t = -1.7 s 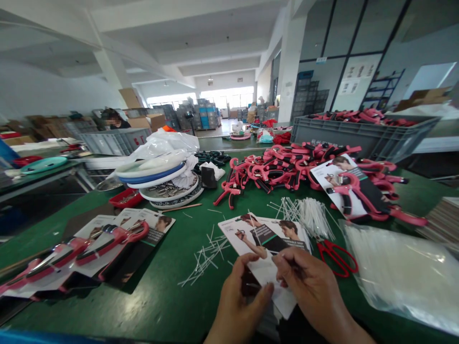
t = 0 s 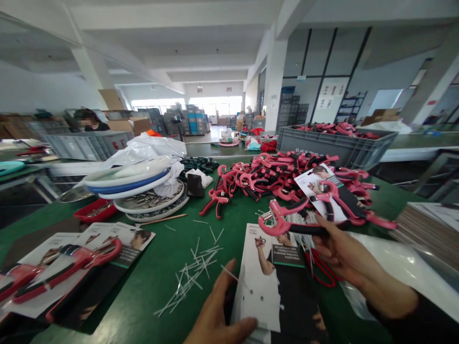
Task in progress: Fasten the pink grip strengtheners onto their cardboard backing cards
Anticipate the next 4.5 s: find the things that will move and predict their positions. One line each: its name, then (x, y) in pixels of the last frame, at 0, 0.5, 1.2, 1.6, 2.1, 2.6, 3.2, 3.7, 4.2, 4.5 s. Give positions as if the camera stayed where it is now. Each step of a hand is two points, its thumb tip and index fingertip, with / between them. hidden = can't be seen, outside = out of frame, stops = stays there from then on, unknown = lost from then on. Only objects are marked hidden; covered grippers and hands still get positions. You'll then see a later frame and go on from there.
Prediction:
printed cardboard backing card: (277, 285) (284, 298) stops
pink grip strengthener: (288, 223) (282, 240) (273, 244) (276, 266) (269, 269) (271, 284) (273, 281) stops
white zip tie: hidden hidden hidden hidden hidden (271, 261) (277, 267) (278, 270) stops
left hand: (250, 312)/(234, 260) (270, 273)/(269, 245) (271, 259)/(265, 238) (262, 280)/(265, 271) (265, 293)/(266, 289) (266, 250)/(262, 238) (270, 261)/(279, 265) (273, 265)/(279, 265) (272, 266)/(282, 271) (271, 267)/(279, 267)
right hand: (314, 218)/(316, 231) (296, 242)/(288, 247) (292, 250)/(302, 258) (303, 276)/(291, 269) (286, 285)/(272, 272) (273, 271)/(274, 276) (275, 272)/(282, 283) (277, 273)/(282, 285) (277, 273)/(283, 281) (277, 276)/(282, 285)

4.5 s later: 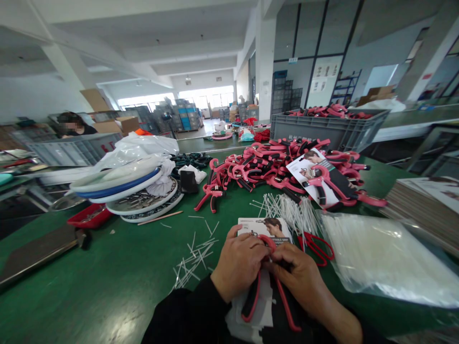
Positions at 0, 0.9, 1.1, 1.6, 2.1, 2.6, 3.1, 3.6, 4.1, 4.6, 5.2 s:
white zip tie: hidden hidden hidden hidden hidden hidden hidden hidden hidden (227, 295) (255, 298)
white zip tie: (270, 257) (269, 257) (269, 257) (269, 256) (271, 254) (267, 252) (259, 259) (262, 262) (263, 265) (263, 269) (263, 269)
left hand: (262, 254)/(270, 254) (267, 256)/(270, 254) (265, 255)/(271, 250) (266, 255)/(272, 250) (257, 259)/(274, 258) (268, 262)/(271, 262) (267, 287)/(268, 279) (265, 285)/(266, 259) (254, 278)/(263, 266) (221, 288)/(208, 268) (245, 302)/(252, 300)
right hand: (267, 262)/(272, 270) (266, 260)/(273, 270) (267, 262)/(273, 270) (266, 262)/(274, 271) (268, 258)/(276, 266) (270, 259)/(267, 258) (268, 265)/(262, 267) (274, 286)/(265, 287) (284, 287)/(270, 287) (290, 318)/(264, 298) (275, 306)/(265, 312)

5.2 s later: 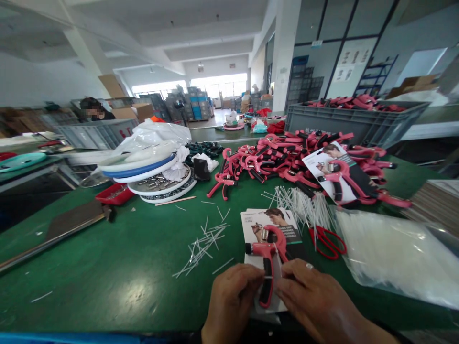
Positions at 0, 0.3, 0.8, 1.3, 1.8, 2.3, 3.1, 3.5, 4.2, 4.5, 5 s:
white zip tie: (268, 277) (273, 279) (273, 278) (274, 279) (276, 282) (279, 284) (291, 294) (284, 292) (281, 284) (281, 285) (277, 284)
left hand: (258, 280)/(265, 278) (260, 280)/(270, 274) (263, 279)/(270, 273) (264, 279)/(271, 274) (269, 283)/(274, 280) (284, 293)/(279, 293) (281, 297)/(283, 293) (273, 305)/(285, 275) (275, 287)/(277, 285) (273, 292)/(278, 290) (271, 287)/(276, 286)
right hand: (286, 287)/(276, 291) (280, 279)/(277, 283) (278, 279)/(278, 285) (277, 279)/(276, 285) (279, 283)/(276, 288) (287, 287)/(283, 296) (313, 304)/(297, 304) (301, 294)/(299, 311) (295, 293)/(284, 296) (303, 300)/(291, 299) (293, 297)/(284, 296)

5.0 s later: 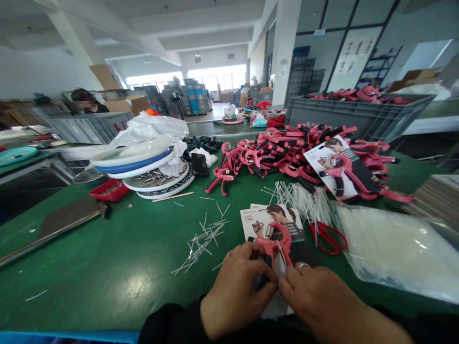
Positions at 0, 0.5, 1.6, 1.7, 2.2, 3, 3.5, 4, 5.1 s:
pink grip strengthener: (277, 249) (278, 248) (282, 250) (282, 250) (279, 248) (280, 251) (282, 253) (289, 253) (284, 255)
red-handled scissors: (327, 235) (327, 235) (327, 235) (327, 235) (327, 235) (327, 235) (327, 235) (319, 231) (336, 284)
left hand: (273, 285)/(278, 284) (276, 295)/(286, 280) (273, 294)/(281, 285) (273, 290)/(279, 288) (271, 281)/(277, 255) (277, 281)/(280, 258) (278, 279)/(283, 258) (285, 268)/(291, 259) (280, 274)/(282, 267)
right hand: (295, 295)/(286, 293) (299, 300)/(295, 303) (298, 261)/(285, 253) (294, 258)/(280, 243) (291, 254)/(283, 251) (287, 272)/(279, 251) (294, 267)/(284, 253) (323, 237)/(317, 228) (334, 302)/(332, 293)

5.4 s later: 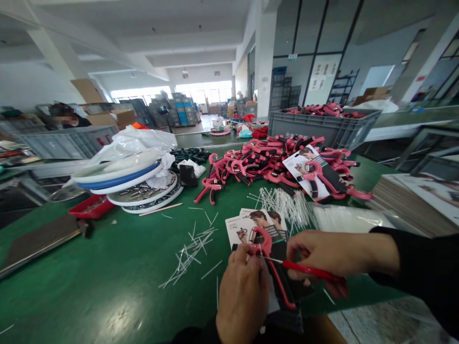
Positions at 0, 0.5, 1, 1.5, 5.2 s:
pink grip strengthener: (263, 254) (259, 254) (261, 253) (256, 253) (103, 272)
red-handled scissors: (296, 267) (290, 260) (287, 263) (301, 269) (305, 239)
left hand: (258, 267)/(265, 268) (257, 280)/(263, 269) (259, 274)/(268, 273) (244, 263)/(249, 266) (233, 246)/(228, 260)
right hand: (290, 277)/(293, 276) (284, 271)/(292, 274) (279, 274)/(295, 275) (303, 294)/(302, 283) (289, 197)/(289, 198)

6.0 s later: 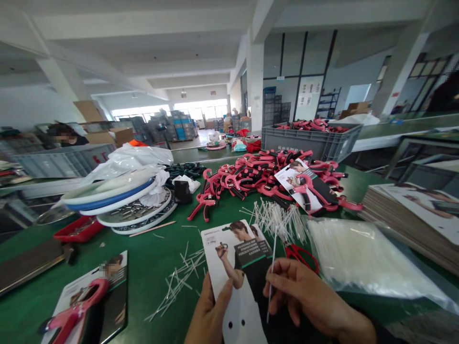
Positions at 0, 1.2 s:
printed cardboard backing card: (242, 285) (250, 294)
white zip tie: (272, 275) (278, 331)
left hand: (230, 277)/(222, 261) (233, 293)/(228, 269)
right hand: (267, 272)/(270, 281) (266, 307)/(255, 309)

